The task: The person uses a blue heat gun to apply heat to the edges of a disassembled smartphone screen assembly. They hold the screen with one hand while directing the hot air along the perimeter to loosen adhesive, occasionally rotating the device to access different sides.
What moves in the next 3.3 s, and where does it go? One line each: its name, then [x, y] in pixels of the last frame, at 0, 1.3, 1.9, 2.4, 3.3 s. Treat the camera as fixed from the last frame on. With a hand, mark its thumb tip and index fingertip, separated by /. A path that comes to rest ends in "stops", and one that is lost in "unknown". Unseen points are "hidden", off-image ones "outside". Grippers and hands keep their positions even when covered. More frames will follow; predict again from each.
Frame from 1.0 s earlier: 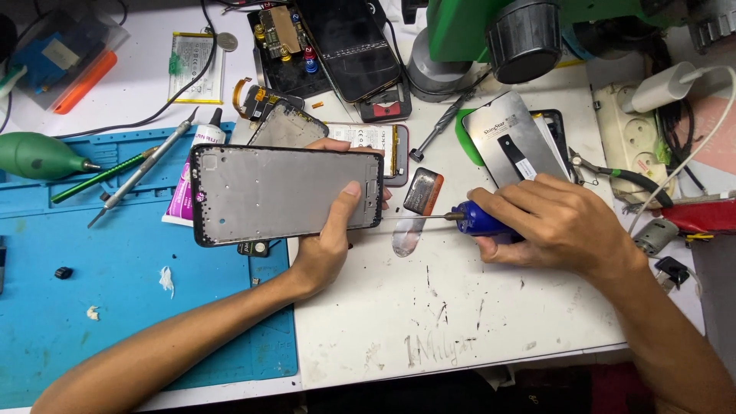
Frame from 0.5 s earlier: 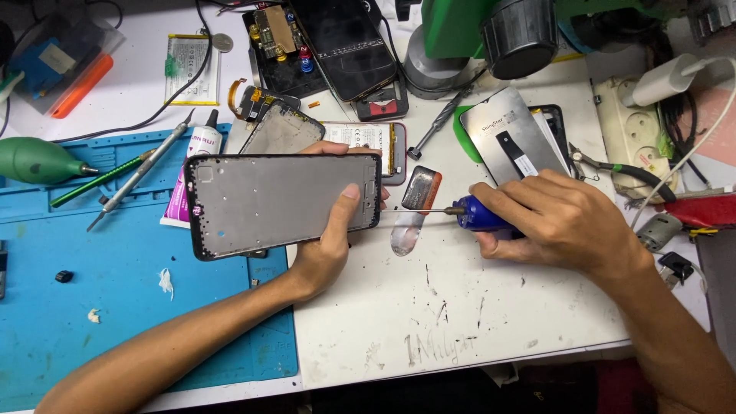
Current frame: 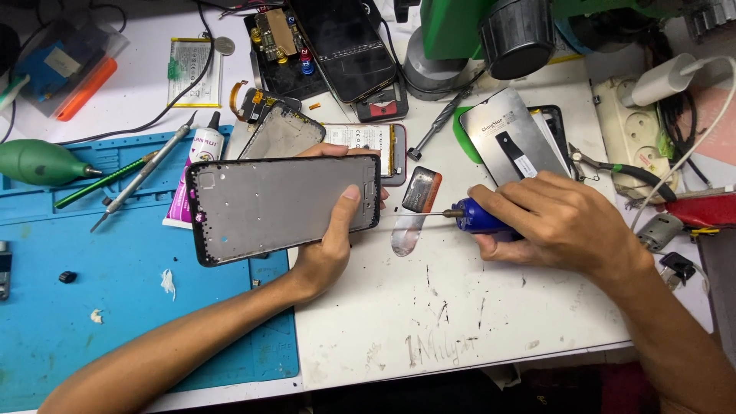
black-edged gray smartphone frame: [283, 207] [295, 226] [294, 226] [289, 225] [277, 206]
left hand: [356, 193]/[381, 196] [364, 188]/[363, 157] [365, 187]/[364, 158] [359, 189]/[350, 155] [348, 187]/[375, 199]

